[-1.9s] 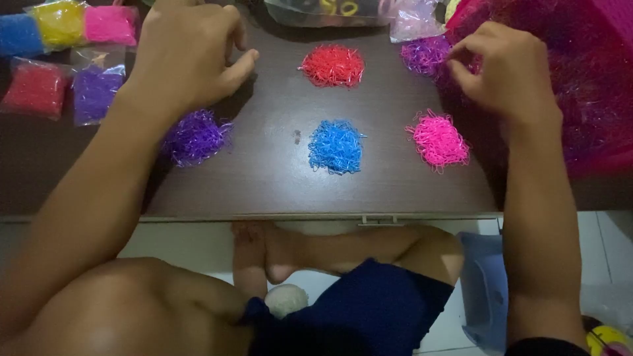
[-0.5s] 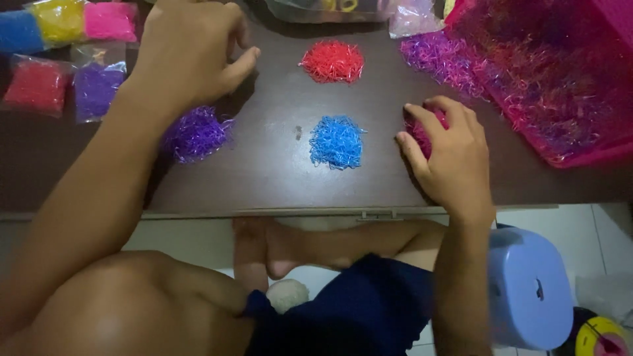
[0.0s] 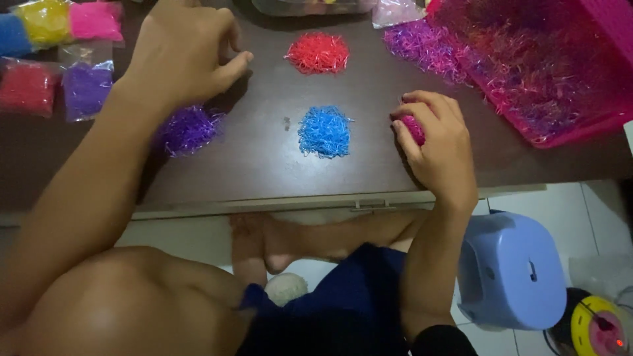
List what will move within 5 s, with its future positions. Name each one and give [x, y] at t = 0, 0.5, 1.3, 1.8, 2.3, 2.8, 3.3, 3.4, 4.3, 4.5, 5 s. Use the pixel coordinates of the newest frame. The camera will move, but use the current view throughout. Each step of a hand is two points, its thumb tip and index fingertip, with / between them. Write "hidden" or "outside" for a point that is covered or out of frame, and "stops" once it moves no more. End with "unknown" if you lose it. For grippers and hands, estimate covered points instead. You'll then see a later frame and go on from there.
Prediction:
right hand: [397, 126]/[396, 115] [486, 57]/[485, 49] [462, 49]/[463, 40] [467, 33]/[466, 28] [452, 36]/[454, 17] [471, 36]/[470, 25] [455, 42]/[457, 41] [456, 38]/[457, 34] [407, 74]/[400, 61] [371, 112]/[366, 93] [287, 138]/[307, 100]

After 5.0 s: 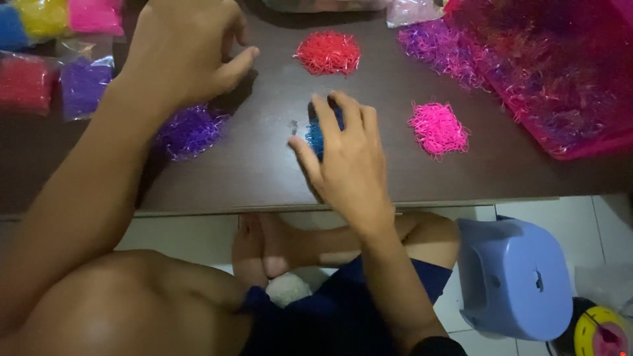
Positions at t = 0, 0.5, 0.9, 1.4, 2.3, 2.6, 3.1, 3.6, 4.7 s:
left hand: [247, 50]/[233, 34] [248, 45]/[229, 36] [249, 45]/[231, 31] [264, 52]/[252, 39] [300, 88]/[290, 80] [246, 91]/[233, 88] [202, 102]/[189, 89] [238, 19]/[198, 27] [257, 24]/[252, 16]
right hand: [293, 138]/[316, 98] [422, 75]/[417, 61] [425, 69]/[433, 54] [400, 56]/[399, 50] [337, 71]/[342, 80] [386, 36]/[388, 40] [436, 5]/[436, 8] [480, 27]/[458, 21] [461, 40]/[464, 31]

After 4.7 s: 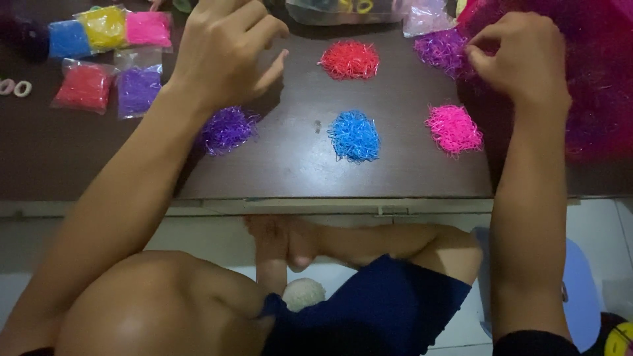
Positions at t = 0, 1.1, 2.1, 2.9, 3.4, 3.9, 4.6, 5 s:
left hand: [282, 37]/[279, 30] [333, 102]/[336, 93] [231, 14]/[214, 22] [240, 20]/[221, 19] [240, 19]/[222, 18] [242, 22]/[221, 20] [242, 26]/[224, 20] [243, 27]/[223, 21]
right hand: [477, 49]/[479, 39] [355, 69]/[356, 80] [503, 10]/[490, 12] [447, 58]/[447, 53] [456, 42]/[455, 40] [444, 37]/[444, 29] [406, 60]/[393, 55] [396, 71]/[389, 65]

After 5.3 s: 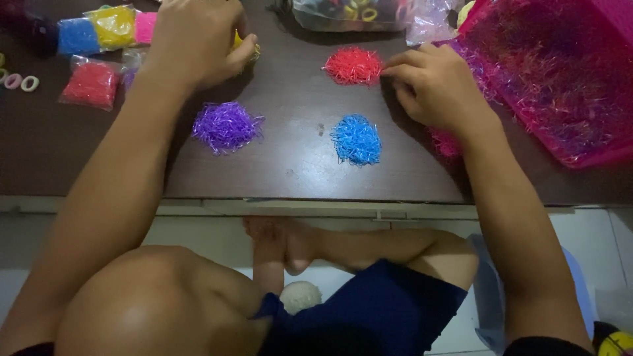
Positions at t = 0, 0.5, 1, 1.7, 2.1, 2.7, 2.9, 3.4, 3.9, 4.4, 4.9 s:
right hand: [400, 78]/[388, 72] [491, 40]/[474, 31] [475, 62]/[467, 55] [441, 63]/[440, 55] [445, 60]/[446, 57] [434, 54]/[439, 41] [439, 51]/[436, 49] [489, 86]/[451, 74] [475, 95]/[453, 76] [418, 136]/[438, 100] [427, 133]/[434, 109]

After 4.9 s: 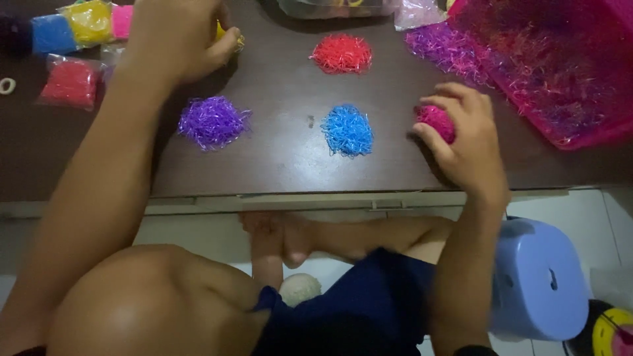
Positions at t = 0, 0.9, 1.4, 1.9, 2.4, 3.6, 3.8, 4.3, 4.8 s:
pile of blue rubber bands: [347, 130] [347, 130] [347, 130] [347, 130] [347, 130] [336, 140] [342, 134] stops
right hand: [420, 124]/[427, 99] [485, 51]/[483, 36] [483, 47]/[482, 36] [483, 30]/[481, 25] [446, 44]/[443, 42] [330, 158]/[312, 134] [338, 147]/[324, 118] [447, 62]/[445, 43] [442, 50]/[443, 42]

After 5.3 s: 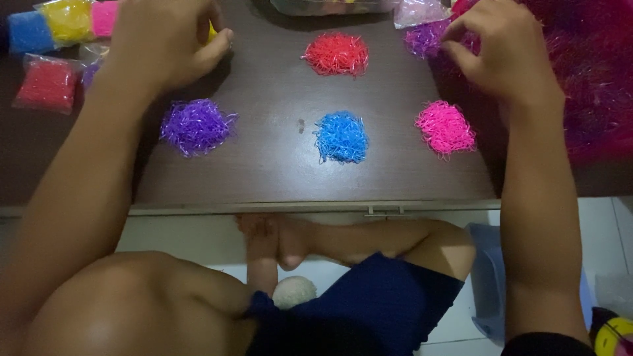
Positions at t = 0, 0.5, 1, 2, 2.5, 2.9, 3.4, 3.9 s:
small purple rubber band: hidden hidden [348, 85] [337, 101] [263, 85] [231, 113] hidden hidden
left hand: [224, 30]/[208, 25] [235, 35]/[220, 29] [327, 106]/[332, 101] [327, 104]/[329, 90] [251, 89]/[255, 75] [213, 113]/[229, 106] [238, 72]/[229, 62] [251, 39]/[236, 42]
right hand: [449, 44]/[449, 37] [433, 39]/[432, 39] [351, 88]/[359, 92] [344, 85]/[341, 94] [386, 28]/[394, 34] [491, 37]/[484, 26] [507, 57]/[504, 48] [519, 46]/[511, 28]

